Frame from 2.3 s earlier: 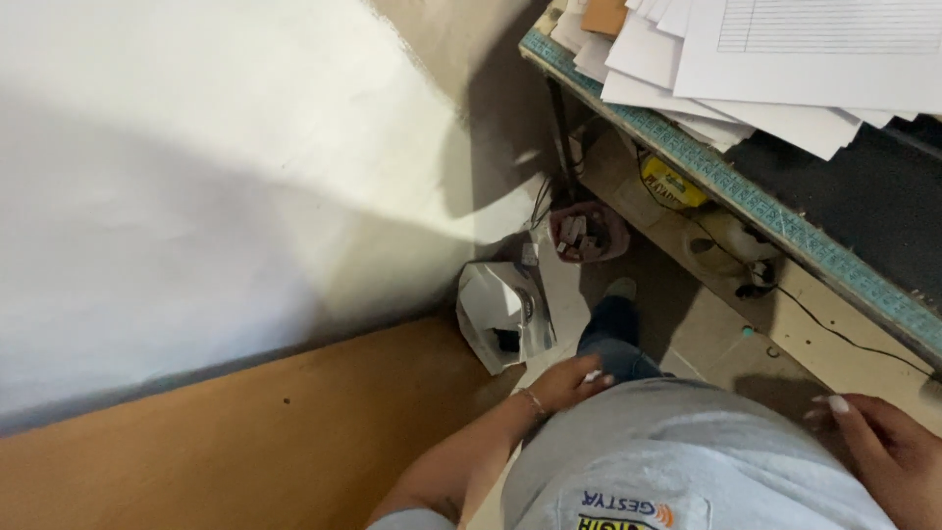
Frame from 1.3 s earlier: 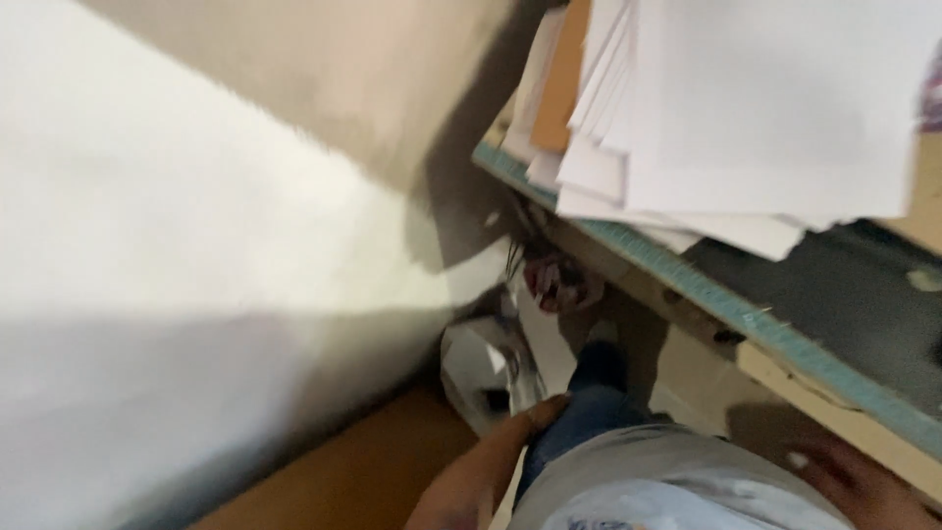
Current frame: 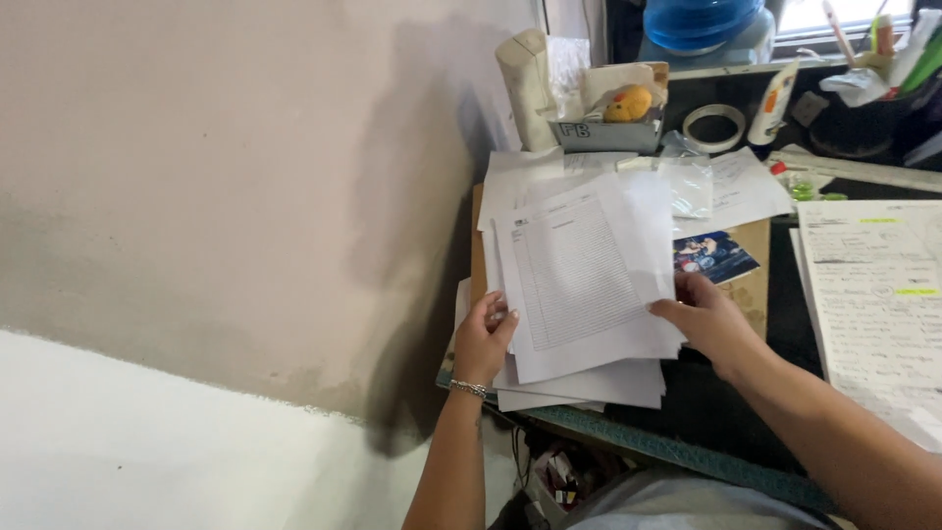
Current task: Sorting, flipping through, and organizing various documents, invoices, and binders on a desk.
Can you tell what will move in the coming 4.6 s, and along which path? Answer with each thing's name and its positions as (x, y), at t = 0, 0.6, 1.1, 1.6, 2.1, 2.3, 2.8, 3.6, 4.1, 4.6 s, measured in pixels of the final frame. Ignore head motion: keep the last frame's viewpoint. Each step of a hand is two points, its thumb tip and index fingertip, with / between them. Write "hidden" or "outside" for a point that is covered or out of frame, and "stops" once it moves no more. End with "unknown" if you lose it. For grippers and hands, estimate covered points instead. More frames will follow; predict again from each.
stack of white lined forms: (581, 277) (630, 306) (623, 307) (629, 321) (622, 314) (638, 322) (643, 269) (615, 209) (595, 210) (600, 225)
left hand: (518, 314)/(501, 293) (525, 330)/(489, 294) (512, 306)/(489, 286) (533, 340)/(502, 307) (523, 339)/(487, 306) (526, 324)/(520, 290) (559, 269)/(543, 207) (520, 231)/(503, 206) (532, 236)/(508, 191) (483, 182)/(489, 93)
right hand: (653, 305)/(666, 283) (682, 334)/(682, 321) (666, 348)/(665, 325) (674, 367)/(676, 340) (673, 369)/(667, 359) (710, 393)/(692, 381) (774, 335)/(748, 303) (637, 230)/(647, 221) (641, 215)/(638, 197) (646, 164)/(648, 166)

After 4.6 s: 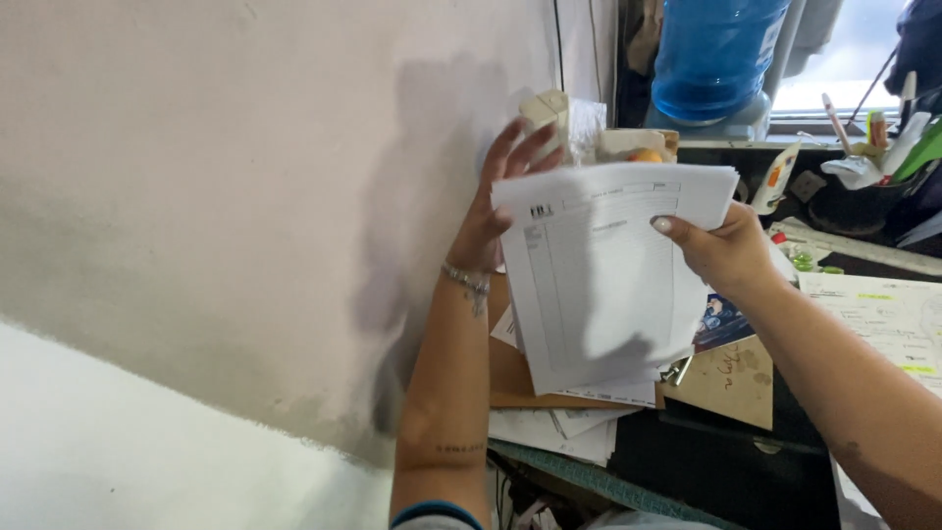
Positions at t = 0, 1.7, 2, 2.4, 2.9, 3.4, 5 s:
stack of white lined forms: (606, 272) (806, 331) outside outside outside outside hidden
right hand: (665, 218)/(667, 221) (904, 499)/(876, 474) outside outside outside outside unknown

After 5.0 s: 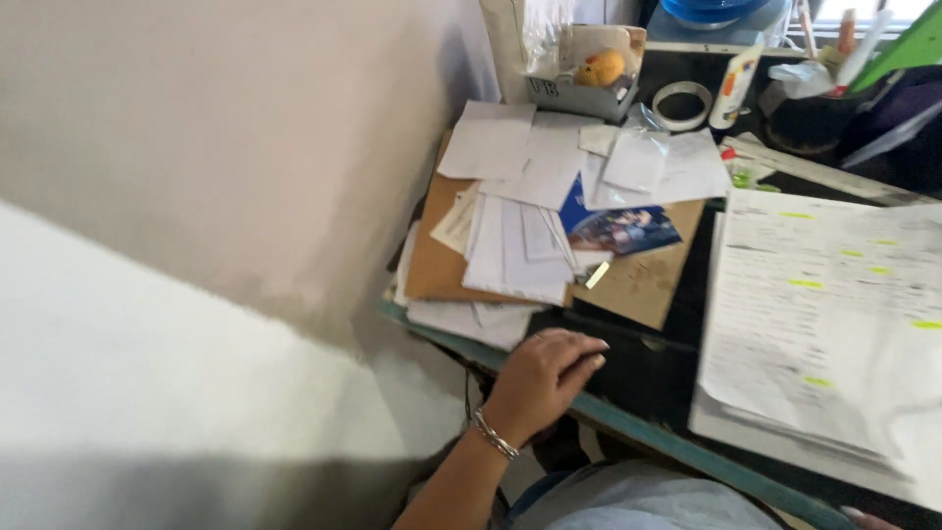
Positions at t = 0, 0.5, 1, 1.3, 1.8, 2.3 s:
folded invoice with QR code: (487, 140) (487, 140) (480, 129) (492, 132) (537, 237) (689, 339)
left hand: (600, 361)/(608, 347) (486, 187)/(477, 147) (465, 158)/(472, 153) (479, 170)/(490, 161) (512, 226)/(509, 237) (661, 277)/(658, 283)

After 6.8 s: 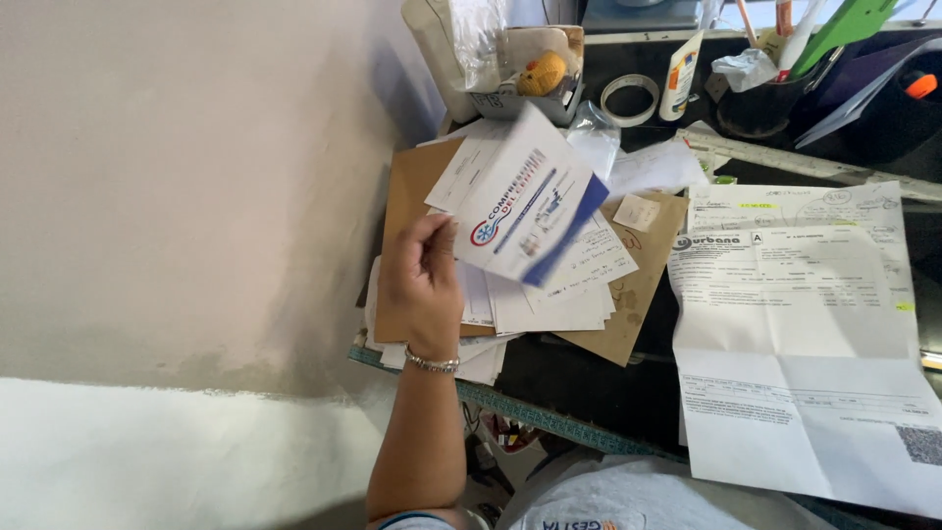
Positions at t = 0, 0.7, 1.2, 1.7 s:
blue and white compressor flyer: (530, 199) (756, 313) outside outside
left hand: (446, 225)/(446, 220) (640, 246)/(634, 248) (715, 350)/(716, 328) (659, 358)/(655, 344)

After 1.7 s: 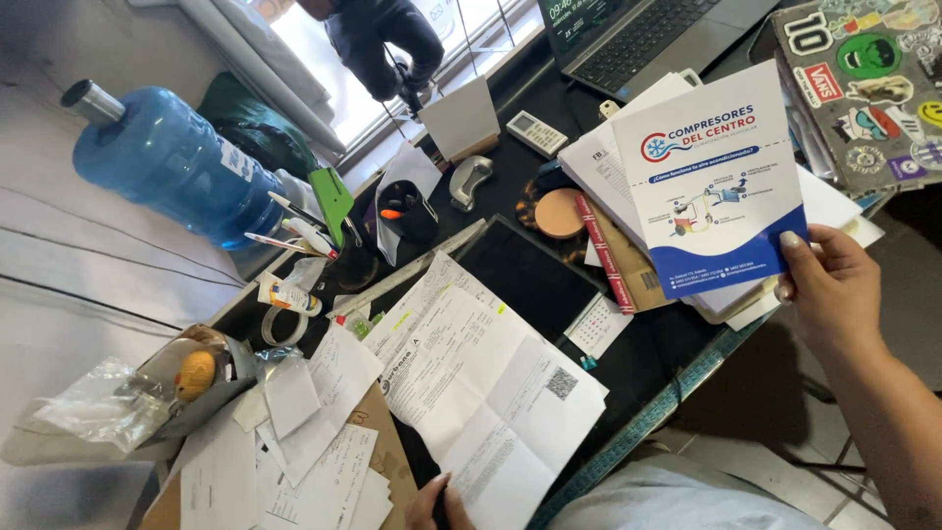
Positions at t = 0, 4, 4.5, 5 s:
handwritten white sheet with small plastic bag: (316, 397) (316, 397) (301, 410) (356, 492)
left hand: (452, 487)/(442, 478) outside (331, 449)/(289, 424) outside/(282, 529)
right hand: (788, 235)/(790, 233) (574, 389)/(567, 344) unknown

